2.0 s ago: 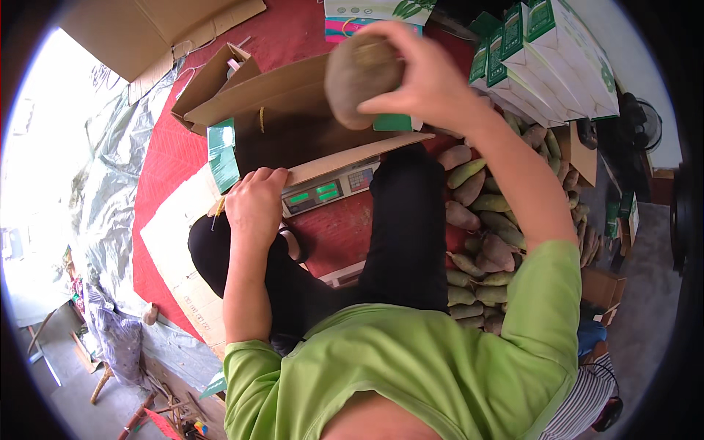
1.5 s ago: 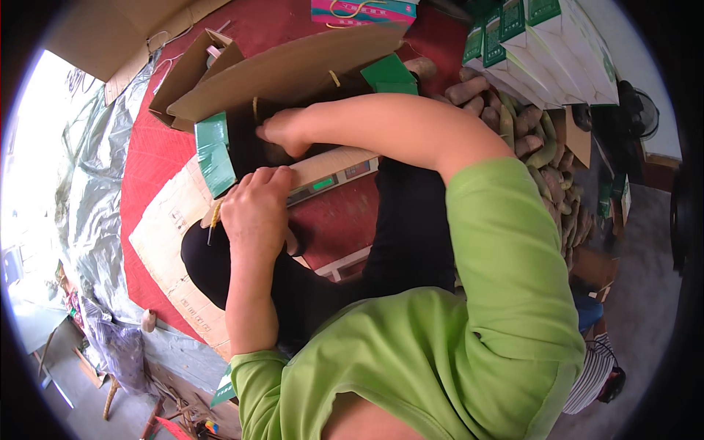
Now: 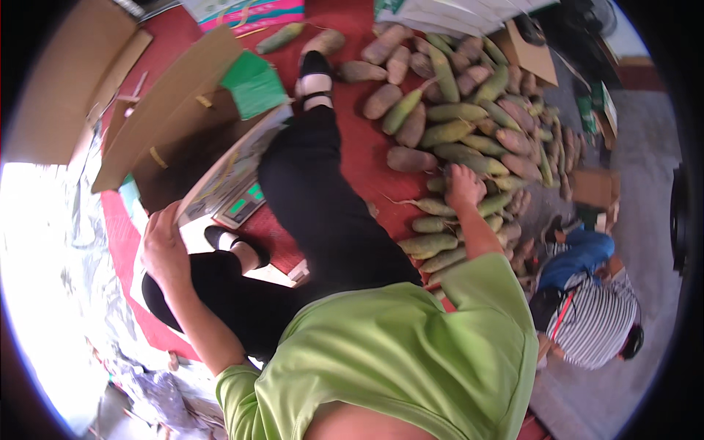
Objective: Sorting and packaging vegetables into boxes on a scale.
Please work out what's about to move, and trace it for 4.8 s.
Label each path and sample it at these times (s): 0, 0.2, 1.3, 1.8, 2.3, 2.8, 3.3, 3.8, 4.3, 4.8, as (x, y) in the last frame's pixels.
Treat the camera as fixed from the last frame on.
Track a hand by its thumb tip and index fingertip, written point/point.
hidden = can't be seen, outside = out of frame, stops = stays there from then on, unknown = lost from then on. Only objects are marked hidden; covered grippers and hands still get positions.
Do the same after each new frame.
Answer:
green and white radish gift box: (198, 148) (192, 148) (184, 163) (193, 156) (200, 141) (198, 141) (196, 147) (185, 153) (178, 155) (190, 151)
plump reddish-brown radish: (454, 176) (459, 166) (204, 131) hidden hidden hidden (250, 114) stops
long pinkish radish: (411, 159) (411, 159) (411, 159) (411, 159) (410, 161) (407, 161) (407, 168) (343, 38) (196, 153) hidden
left hand: (170, 220)/(175, 202) (175, 219)/(180, 202) (179, 219)/(183, 206) (175, 217)/(178, 202) (171, 215)/(173, 200) (167, 227)/(169, 208) (182, 224)/(181, 206) (189, 223)/(186, 205) (189, 219)/(189, 205) (180, 216)/(184, 205)
right hand: (455, 189)/(454, 166) (457, 176)/(472, 149) (210, 142)/(200, 106) (193, 92)/(190, 74) (406, 155)/(409, 158) (406, 146)/(405, 161) (401, 169)/(408, 175) (358, 80)/(369, 21) (232, 138)/(197, 125) (179, 136)/(156, 119)

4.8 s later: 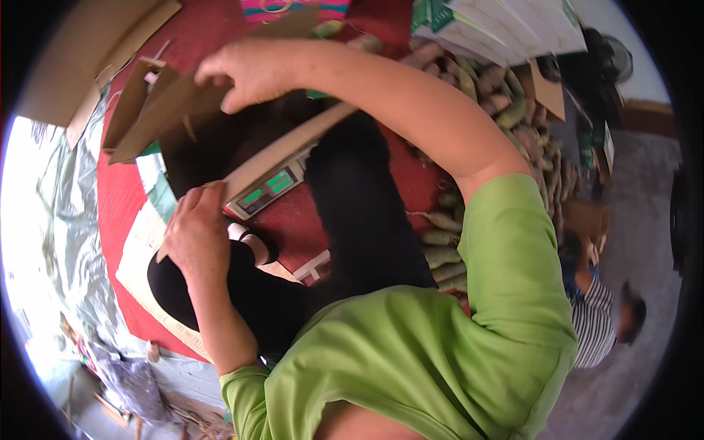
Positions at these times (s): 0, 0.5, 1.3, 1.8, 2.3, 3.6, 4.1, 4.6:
green and white radish gift box: (236, 126) (248, 121) (244, 120) (240, 134) (222, 136) (247, 125) (250, 122) (236, 131)
long light green radish: (440, 256) (440, 256) (421, 257) (441, 180) (422, 36) (238, 139) stops
plump tan radish: (385, 219) (385, 219) (385, 219) (385, 219) (385, 219) (385, 219) (376, 215) (401, 193)
left hand: (213, 199)/(219, 186) (205, 191)/(208, 180) (195, 198)/(199, 180) (220, 207)/(221, 192) (227, 203)/(225, 187) (203, 196)/(205, 185) (211, 202)/(214, 187) (225, 206)/(219, 193)
right hand: (229, 108)/(202, 83) (441, 177)/(439, 170) (419, 257)/(418, 250) (438, 198)/(447, 174) (430, 60)/(454, 2) (393, 215)/(397, 205) (366, 225)/(377, 204) (392, 202)/(404, 180)

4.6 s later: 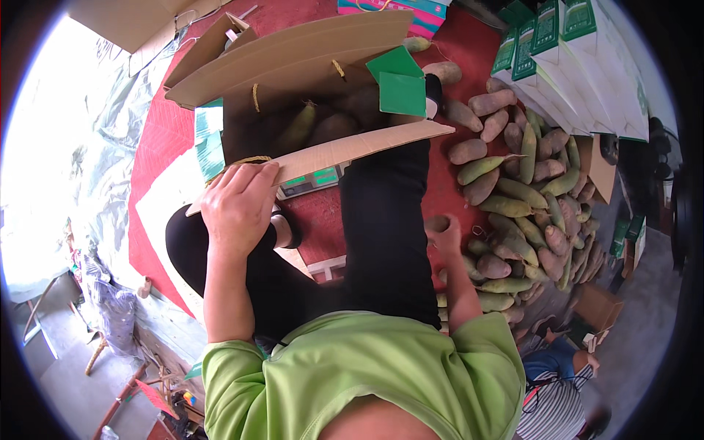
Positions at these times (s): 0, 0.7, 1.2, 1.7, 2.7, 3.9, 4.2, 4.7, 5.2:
green and white radish gift box: (308, 113) (298, 115) (309, 106) (328, 103) (322, 111) (287, 140) (282, 141) (288, 143) (292, 146)
plump tan radish: (438, 225) (451, 74) (338, 90) stops
long green radish: hidden hidden hidden (505, 252) (509, 245) (499, 96) (302, 51) (297, 113) (297, 113)
left hand: (273, 180)/(272, 166) (279, 177)/(276, 166) (268, 171)/(269, 160) (260, 160)/(264, 150) (272, 169)/(267, 159) (268, 166)/(254, 157) (262, 164)/(249, 154) (251, 158)/(243, 145) (260, 156)/(250, 148)
right hand: (426, 231)/(444, 214) (442, 105)/(495, 39) (451, 129)/(463, 112) (438, 260)/(440, 256) (518, 254)/(521, 239) (497, 136)/(511, 97) (314, 80)/(301, 37) (398, 42)/(404, 30) (435, 55)/(435, 48)

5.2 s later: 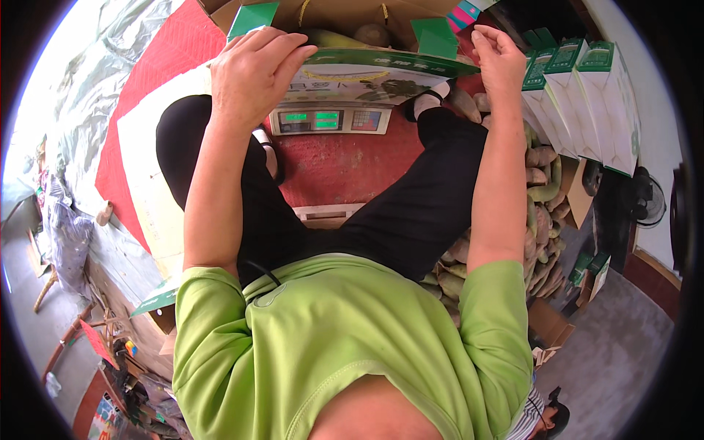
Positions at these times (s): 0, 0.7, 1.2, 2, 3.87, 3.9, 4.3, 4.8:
green and white radish gift box: (343, 49) (383, 38) (425, 42) (411, 51) (336, 34) (335, 33) (240, 40) (64, 233)
plump tan radish: (372, 35) (372, 35) (372, 35) (372, 35) hidden hidden hidden (142, 123)
long green radish: (333, 40) (333, 40) (333, 40) (333, 40) hidden hidden hidden (129, 150)
left hand: (309, 49)/(301, 40) (303, 50)/(302, 40) (307, 52)/(300, 42) (309, 52)/(302, 40) (323, 59)/(323, 57) (323, 58)/(323, 56) (235, 59)/(237, 56) (112, 204)/(115, 200)
right hand: (474, 31)/(474, 27) (474, 36)/(475, 32) (481, 40)/(478, 37) (478, 42)/(475, 41) outside outside outside (151, 38)/(153, 27)

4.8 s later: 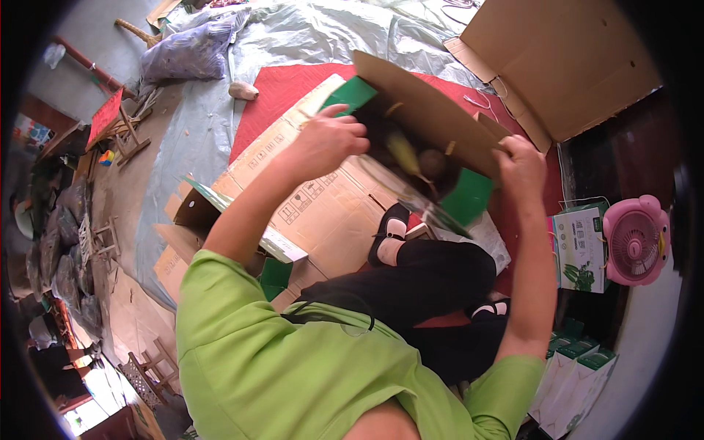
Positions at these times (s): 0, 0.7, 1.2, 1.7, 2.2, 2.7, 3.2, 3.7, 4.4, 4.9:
green and white radish gift box: (412, 154) (274, 203) (379, 267) (379, 267) hidden hidden hidden hidden hidden hidden
green and white radish gift box: (581, 390) (581, 390) (581, 390) (581, 390) (581, 390) (581, 394) (580, 397) (547, 405) (508, 395) (502, 398)
plump tan radish: (432, 163) (301, 210) hidden hidden hidden hidden hidden hidden hidden hidden
long green radish: (403, 152) (273, 202) hidden hidden hidden hidden hidden hidden hidden hidden
left hand: (351, 148)/(356, 151) (228, 205)/(229, 197) (378, 220)/(385, 214) (499, 310)/(504, 310) (485, 282)/(489, 282) (481, 278)/(482, 276) unknown
right hand: (496, 150)/(501, 147) (337, 196)/(343, 196) (554, 258)/(552, 254) (473, 361)/(471, 360) (560, 374)/(568, 376) (583, 370)/(595, 369) (562, 389)/(575, 388) (514, 402)/(521, 406) (521, 415)/(525, 425) (534, 396)/(537, 398)

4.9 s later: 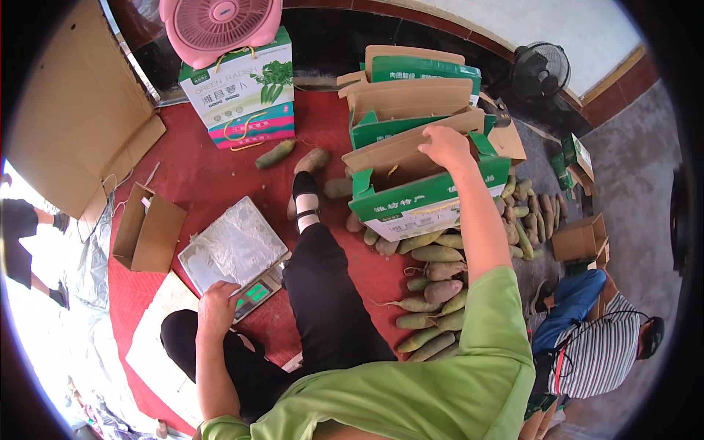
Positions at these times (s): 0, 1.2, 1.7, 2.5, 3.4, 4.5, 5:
green and white radish gift box: (427, 181) (426, 187) (426, 187) (426, 187) (426, 187) (204, 236) (206, 231)
green and white radish gift box: (409, 110) (391, 67) (374, 76) (382, 61) (387, 70) (387, 70) hidden
left hand: (237, 296)/(237, 288) (238, 298)/(239, 289) (240, 292)/(241, 283) (239, 299)/(240, 289) (228, 308)/(227, 301) (181, 304)/(173, 292) (181, 292)/(171, 271)
right hand: (424, 144)/(429, 135) (421, 16)/(434, 9) (385, 102)/(399, 74) (423, 90)/(427, 85) (440, 190)/(442, 185) (219, 234)/(221, 235) (265, 239)/(263, 232)

